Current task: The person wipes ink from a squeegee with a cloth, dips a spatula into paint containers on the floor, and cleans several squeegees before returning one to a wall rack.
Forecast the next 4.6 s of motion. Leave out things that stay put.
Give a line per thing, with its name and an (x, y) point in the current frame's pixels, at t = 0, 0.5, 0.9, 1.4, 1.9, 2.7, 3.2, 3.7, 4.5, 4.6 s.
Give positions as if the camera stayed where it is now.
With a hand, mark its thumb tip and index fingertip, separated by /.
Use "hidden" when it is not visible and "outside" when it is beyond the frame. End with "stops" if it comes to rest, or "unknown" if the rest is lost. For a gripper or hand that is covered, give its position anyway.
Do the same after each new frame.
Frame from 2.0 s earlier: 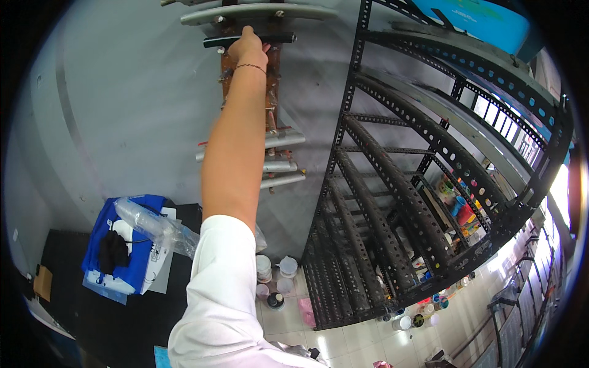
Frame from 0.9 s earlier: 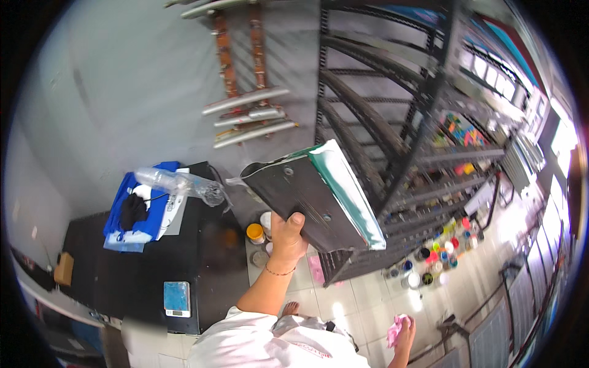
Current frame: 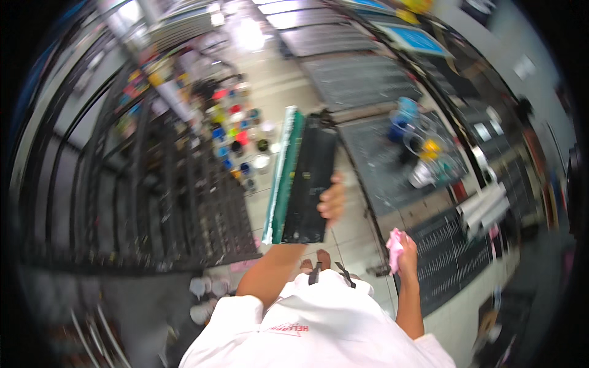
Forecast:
black squeegee with green blade: (302, 178) (323, 176) (270, 149) (254, 68) (269, 26) outside outside outside (343, 22) (344, 23)
pink cloth: (395, 249) (398, 271) (367, 206) (328, 115) (314, 60) (304, 47) (301, 45) (316, 10) (353, 39) (353, 44)
left hand: (312, 180)/(334, 182) (306, 162)/(320, 174) (256, 145)/(273, 153) (238, 67)/(251, 68) (258, 26)/(265, 27) outside outside outside (338, 16)/(340, 22) (341, 17)/(342, 23)
right hand: (404, 232)/(393, 234) (405, 262)/(403, 258) (371, 192)/(368, 201) (330, 104)/(326, 112) (316, 53)/(312, 59) (311, 44)/(307, 47) (309, 42)/(309, 46) (317, 5)/(327, 9) (360, 37)/(363, 38) (358, 44)/(362, 43)

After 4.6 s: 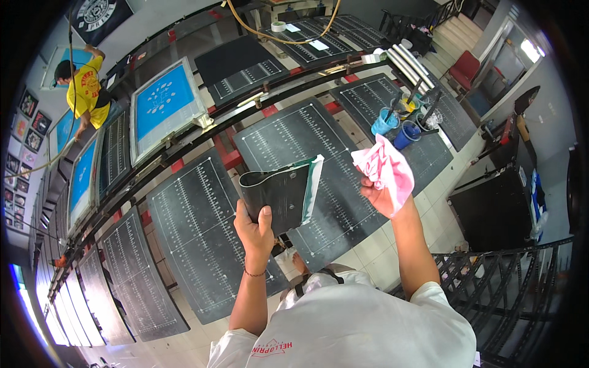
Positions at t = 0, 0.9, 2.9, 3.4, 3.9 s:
black squeegee with green blade: (281, 194) (403, 165) (333, 169) (322, 178) (346, 178)
pink cloth: (387, 173) (436, 130) (378, 168) (403, 151) (381, 175)
left hand: (268, 201)/(259, 202) (401, 165)/(387, 170) (315, 174)/(311, 170) (292, 199)/(297, 180) (331, 183)/(328, 175)
right hand: (388, 163)/(373, 158) (445, 129)/(437, 119) (383, 164)/(368, 159) (406, 147)/(395, 139) (391, 174)/(388, 166)

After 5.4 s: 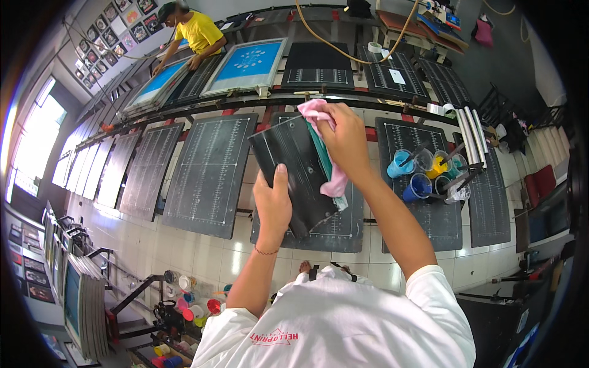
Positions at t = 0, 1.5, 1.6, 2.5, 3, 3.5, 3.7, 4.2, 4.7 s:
black squeegee with green blade: (297, 173) (265, 146) (257, 138) (292, 159) (291, 161) (371, 199) (427, 233) (499, 275) (531, 243)
pink cloth: (324, 138) (320, 204) (333, 207) (346, 191) (345, 193) (396, 239) (465, 251) (511, 300) (531, 268)
left hand: (274, 162)/(279, 160) (234, 142)/(245, 137) (227, 139)/(242, 134) (270, 154)/(285, 150) (267, 155)/(279, 152) (352, 183)/(368, 189) (417, 219)/(432, 231) (503, 259)/(500, 270) (535, 235)/(530, 233)
right hand: (319, 128)/(318, 115) (322, 194)/(319, 188) (338, 186)/(337, 180) (345, 184)/(349, 169) (356, 182)/(363, 171) (418, 222)/(412, 211) (448, 269)/(461, 250) (513, 299)/(516, 296) (528, 271)/(532, 267)

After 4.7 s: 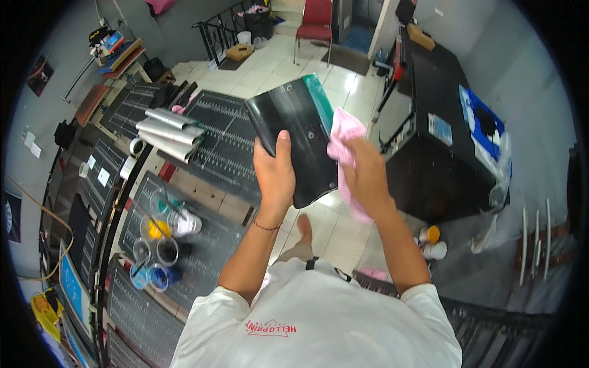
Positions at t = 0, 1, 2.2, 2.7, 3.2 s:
black squeegee with green blade: (295, 138) (248, 60) (196, 101) stops
pink cloth: (346, 150) (284, 63) (264, 91) (223, 88) (234, 95)
left hand: (282, 132)/(281, 131) (242, 58)/(239, 64) (186, 107)/(184, 114) (192, 105)/(183, 115) (187, 107)/(187, 116)
right hand: (345, 162)/(345, 147) (286, 66)/(281, 61) (258, 89)/(249, 87) (223, 83)/(218, 89) (233, 88)/(235, 93)

